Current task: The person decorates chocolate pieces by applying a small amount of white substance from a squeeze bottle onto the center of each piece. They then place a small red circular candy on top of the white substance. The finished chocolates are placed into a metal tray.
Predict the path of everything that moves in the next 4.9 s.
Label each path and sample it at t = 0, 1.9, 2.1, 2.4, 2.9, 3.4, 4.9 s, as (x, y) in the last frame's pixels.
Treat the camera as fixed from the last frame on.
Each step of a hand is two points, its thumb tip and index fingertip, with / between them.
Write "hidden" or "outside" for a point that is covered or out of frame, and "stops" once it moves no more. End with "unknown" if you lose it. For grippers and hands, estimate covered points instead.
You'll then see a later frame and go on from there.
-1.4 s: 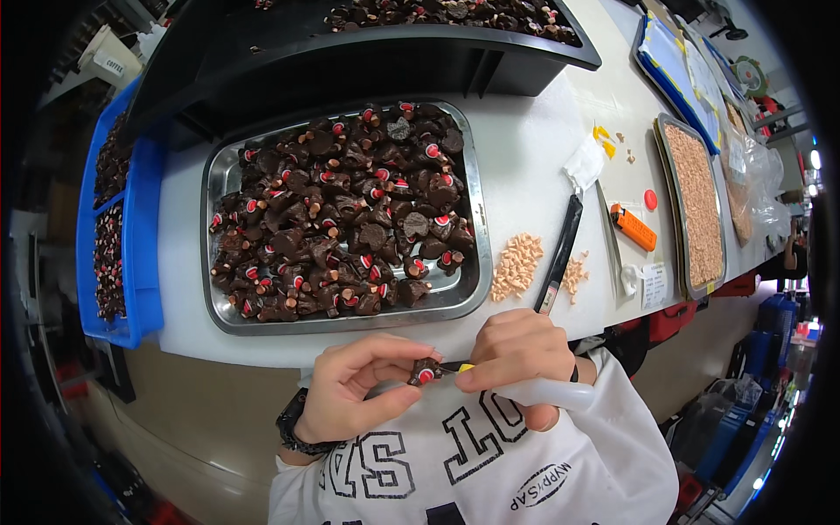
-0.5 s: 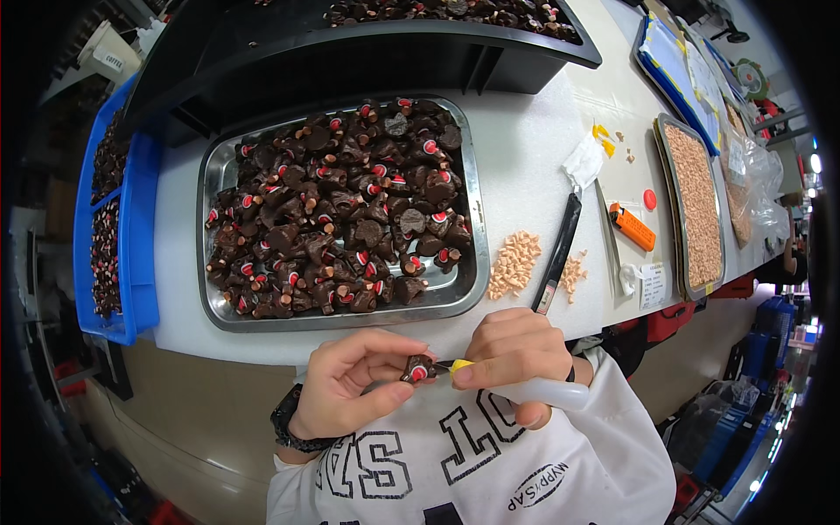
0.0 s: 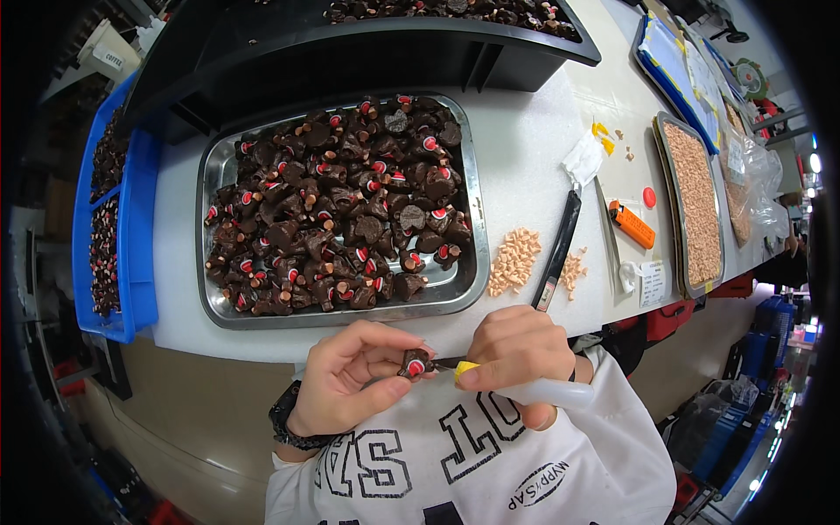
squeeze bottle with yellow cap: (526, 388) (574, 381) (528, 386) (504, 381) (504, 379) (638, 357) (513, 365)
dark brown piece with red spot: (415, 365) (431, 351) (426, 349) (429, 344) (429, 342) (425, 348) (458, 367)
left hand: (403, 385)/(410, 339) (434, 379)/(420, 326) (436, 376)/(410, 326) (438, 369)/(418, 333) (436, 364)/(418, 340) (428, 366)/(428, 326) (450, 389)/(460, 307)
right hand: (537, 423)/(471, 380) (512, 347)/(548, 360) (473, 361)/(526, 383) (466, 365)/(474, 362) (457, 352)/(481, 369) (627, 321)/(632, 332) (480, 344)/(490, 337)

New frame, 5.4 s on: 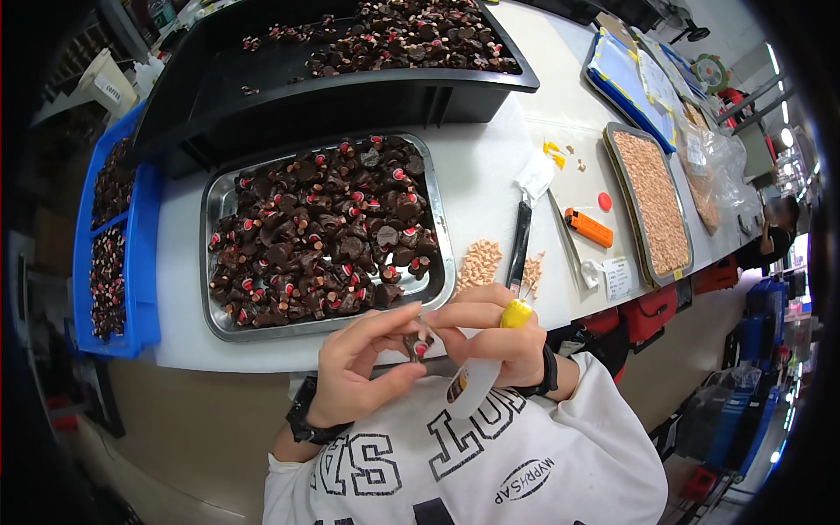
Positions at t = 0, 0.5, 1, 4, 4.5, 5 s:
left hand: (419, 372)/(413, 304) (421, 363)/(403, 323) (419, 357)/(401, 323) unknown
right hand: (444, 344)/(453, 339) (435, 331)/(467, 347) (429, 332)/(451, 347) unknown

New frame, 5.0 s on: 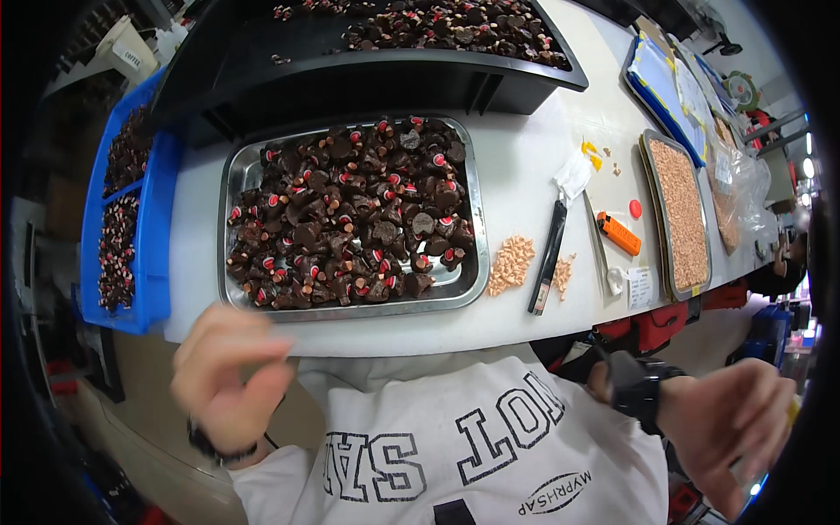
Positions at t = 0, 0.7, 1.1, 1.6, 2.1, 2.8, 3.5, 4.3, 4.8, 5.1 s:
squeeze bottle with yellow cap: hidden (528, 370) (518, 342) (504, 352) (503, 363) (529, 335) (507, 311) (503, 315) (511, 301) (505, 296)
dark brown piece with red spot: hidden hidden hidden (410, 348) (436, 357) (428, 343) (289, 353) (288, 352) (315, 352) (327, 345)
left hand: (272, 388)/(266, 359) (358, 298)/(382, 275) (356, 295)/(369, 271) (410, 362)/(415, 325) (421, 371)/(437, 334) (416, 367)/(425, 317) (269, 378)/(275, 323) (278, 375)/(271, 322) (309, 376)/(295, 325) (323, 368)/(308, 320)

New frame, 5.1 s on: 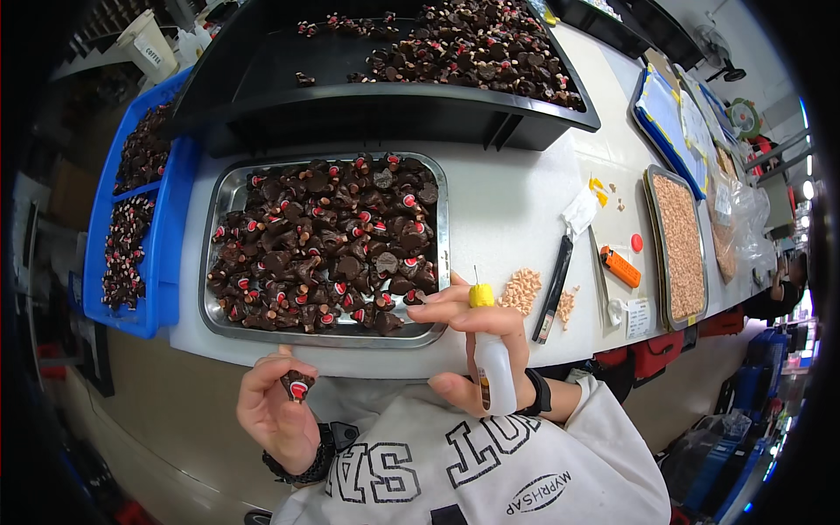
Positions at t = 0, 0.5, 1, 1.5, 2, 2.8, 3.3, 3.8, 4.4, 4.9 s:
squeeze bottle with yellow cap: (491, 352) (489, 347) (489, 355) (496, 358) (541, 372) (531, 374) (551, 367) (546, 358) (506, 331) (500, 327)
dark brown piece with red spot: (297, 386) (389, 385) (375, 358) (376, 363) (407, 367) (427, 372) (464, 354) (433, 355) (374, 389) (260, 369)
left hand: (289, 410)/(281, 356) (372, 408)/(391, 361) (350, 378)/(374, 331) (367, 383)/(377, 336) (407, 394)/(406, 347) (409, 389)/(428, 346) (445, 367)/(467, 329) (411, 371)/(431, 331) (365, 409)/(374, 365) (232, 390)/(245, 343)
right hand: (426, 380)/(453, 322) (428, 363)/(458, 316) (429, 372)/(456, 325) (437, 390)/(462, 333) (538, 433)/(521, 350) (515, 409)/(508, 354) (522, 378)/(561, 336) (512, 363)/(537, 332) (461, 343)/(483, 301) (450, 351)/(474, 299)

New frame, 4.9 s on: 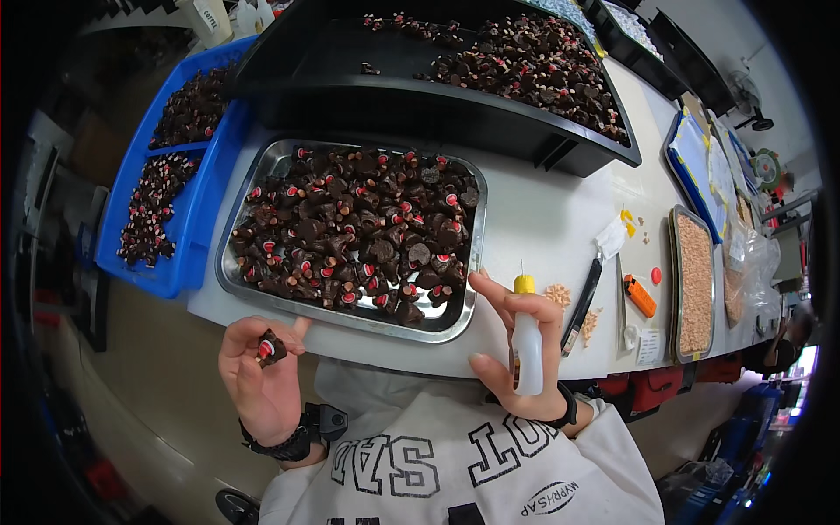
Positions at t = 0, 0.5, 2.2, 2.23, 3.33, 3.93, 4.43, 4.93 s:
squeeze bottle with yellow cap: (526, 337) (513, 337) (515, 330) (512, 334) (503, 352) (515, 331) stops
dark brown piece with red spot: (270, 348) (268, 341) (417, 460) (413, 459) hidden (300, 417) (304, 414) (288, 396)
metal tray of dark brown pieces: (354, 235) (359, 236) (362, 231) (355, 235) (356, 262) (352, 294) (353, 295) (355, 282)
left hand: (237, 366)/(258, 318) (241, 356)/(259, 317) (431, 469)/(464, 435) (395, 464)/(404, 420) (321, 419)/(330, 352) (287, 424)/(296, 370) (298, 421)/(277, 356) (284, 399)/(276, 332)
right hand: (471, 357)/(506, 306) (459, 365)/(490, 307) (475, 348)/(506, 295) (471, 350)/(499, 300) (467, 357)/(483, 325) (480, 332)/(499, 296) (488, 336)/(501, 307) (485, 343)/(499, 304)

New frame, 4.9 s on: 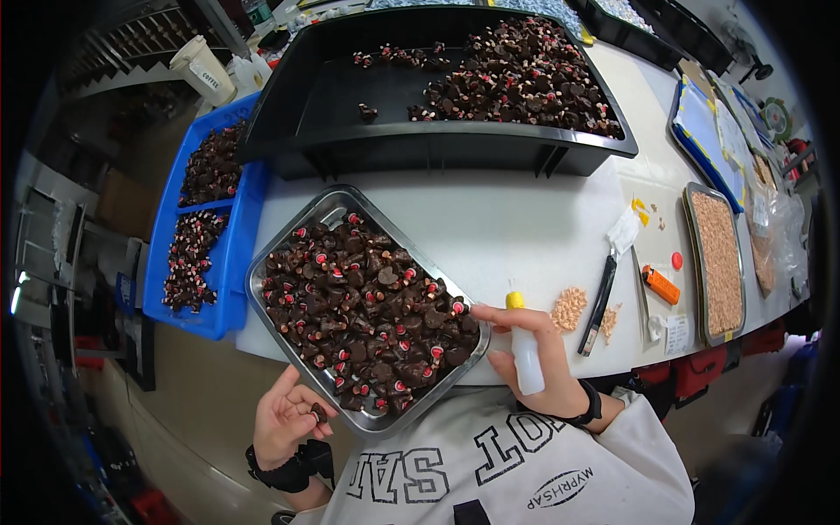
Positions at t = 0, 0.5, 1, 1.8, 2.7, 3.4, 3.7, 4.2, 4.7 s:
squeeze bottle with yellow cap: (524, 345) (497, 385) (482, 376) (460, 373) (465, 375) (471, 375) (476, 378) (600, 370) (588, 367)
dark brown piece with red spot: (319, 413) (286, 378) (307, 428) (321, 416) (321, 412) (325, 402) (372, 414) (470, 427) (487, 404)
metal tray of dark brown pieces: (365, 310) (350, 299) (350, 289) (334, 274) stops
left hand: (314, 416)/(307, 358) (282, 381)/(278, 322) (310, 440)/(279, 377) (312, 423)/(315, 390) (312, 418)/(317, 395) (313, 406)/(320, 391) (316, 411)/(323, 381) (470, 431)/(493, 409) (479, 421)/(503, 393)
right hand: (493, 355)/(499, 317) (465, 395)/(464, 363) (458, 385)/(454, 355) (444, 383)/(433, 354) (445, 383)/(437, 356) (449, 384)/(438, 353) (450, 389)/(439, 355) (576, 409)/(587, 349) (576, 417)/(585, 339)

